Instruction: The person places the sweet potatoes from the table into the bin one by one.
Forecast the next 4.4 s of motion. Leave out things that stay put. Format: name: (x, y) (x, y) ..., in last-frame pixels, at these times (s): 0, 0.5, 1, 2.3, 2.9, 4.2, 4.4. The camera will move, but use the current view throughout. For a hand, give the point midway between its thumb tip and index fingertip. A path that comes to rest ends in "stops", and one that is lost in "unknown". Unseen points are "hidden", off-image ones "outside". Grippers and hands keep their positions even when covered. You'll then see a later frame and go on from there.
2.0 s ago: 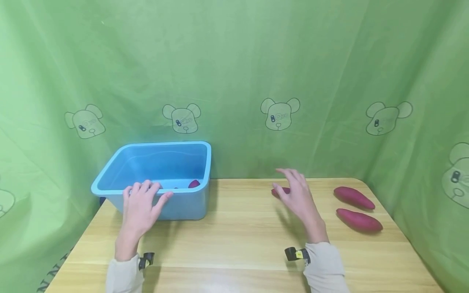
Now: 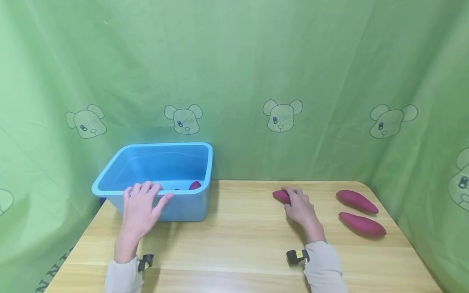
purple sweet potato: (289, 198) (289, 198) (289, 197) (290, 189) (291, 185) (292, 180) (290, 178)
right hand: (294, 194) (295, 195) (296, 193) (298, 185) (300, 181) (301, 175) (299, 174)

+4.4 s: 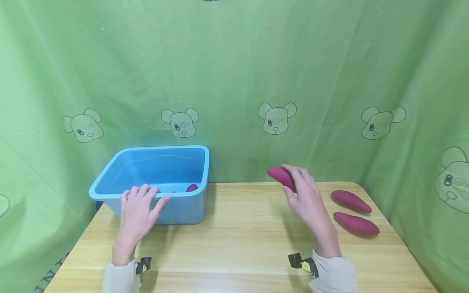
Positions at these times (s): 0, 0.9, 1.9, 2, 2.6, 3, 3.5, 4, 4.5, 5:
purple sweet potato: (285, 178) (271, 180) (258, 180) (256, 181) (246, 179) (235, 177) (224, 173) (217, 170) (206, 170) (192, 171)
right hand: (294, 175) (281, 178) (268, 179) (266, 179) (256, 178) (246, 176) (237, 171) (230, 169) (217, 169) (205, 169)

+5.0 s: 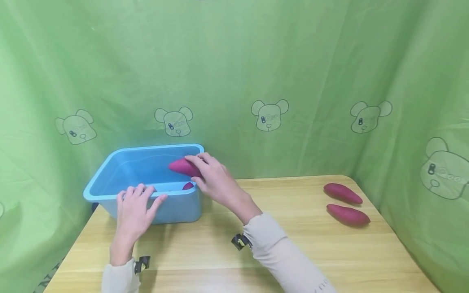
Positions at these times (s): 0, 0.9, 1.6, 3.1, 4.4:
purple sweet potato: (188, 168) (178, 172) hidden hidden hidden
right hand: (201, 167) (192, 169) (188, 172) (218, 180) (263, 182)

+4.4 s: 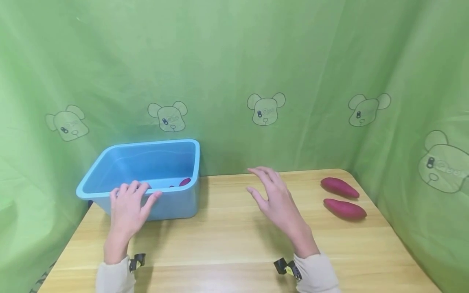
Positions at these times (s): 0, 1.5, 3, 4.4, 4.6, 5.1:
right hand: (259, 178) (318, 170) (340, 185) (341, 201) (342, 202) (346, 204)

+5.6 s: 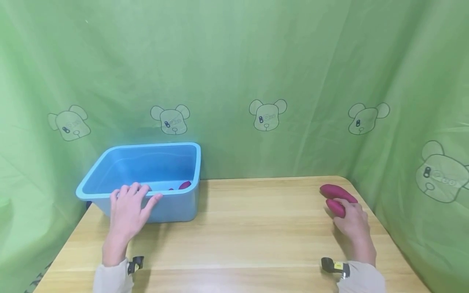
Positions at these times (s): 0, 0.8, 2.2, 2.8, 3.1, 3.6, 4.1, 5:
purple sweet potato: (341, 211) (342, 203) (342, 189) (339, 184) (337, 183) (332, 180) (324, 178) (309, 177)
right hand: (345, 208) (346, 197) (348, 183) (344, 178) (342, 176) (338, 175) (330, 173) (313, 173)

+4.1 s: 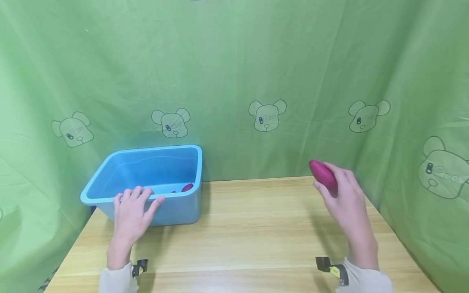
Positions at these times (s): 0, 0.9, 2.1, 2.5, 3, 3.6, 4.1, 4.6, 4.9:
purple sweet potato: (325, 177) (310, 176) (284, 180) (277, 181) (267, 184) (254, 182) (242, 181) (232, 180) (225, 178)
right hand: (331, 172) (314, 172) (289, 176) (283, 178) (272, 180) (259, 180) (249, 179) (238, 178) (231, 176)

